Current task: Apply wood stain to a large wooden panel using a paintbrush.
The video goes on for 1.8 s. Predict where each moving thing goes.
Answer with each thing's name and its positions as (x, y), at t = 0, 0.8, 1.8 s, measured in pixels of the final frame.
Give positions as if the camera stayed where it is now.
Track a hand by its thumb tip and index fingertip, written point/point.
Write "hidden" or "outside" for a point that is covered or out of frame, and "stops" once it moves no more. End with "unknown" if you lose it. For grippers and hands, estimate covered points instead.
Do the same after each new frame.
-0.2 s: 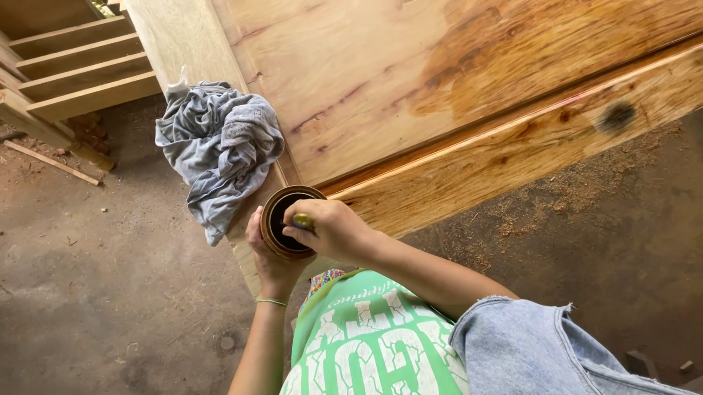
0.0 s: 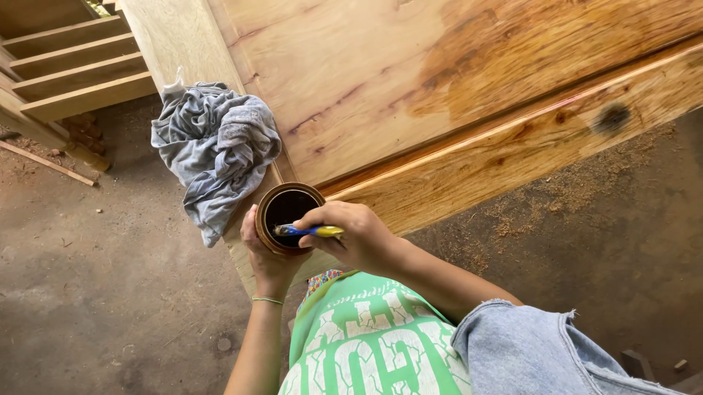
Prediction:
open can of wood stain: (291, 218) (293, 218) (235, 230)
blue-handled paintbrush: (303, 230) (378, 179) (454, 128)
left hand: (312, 238)/(255, 212) (313, 241)/(257, 209) (274, 247)/(218, 229)
right hand: (301, 239)/(299, 227) (414, 159)/(418, 162) (452, 135)/(451, 135)

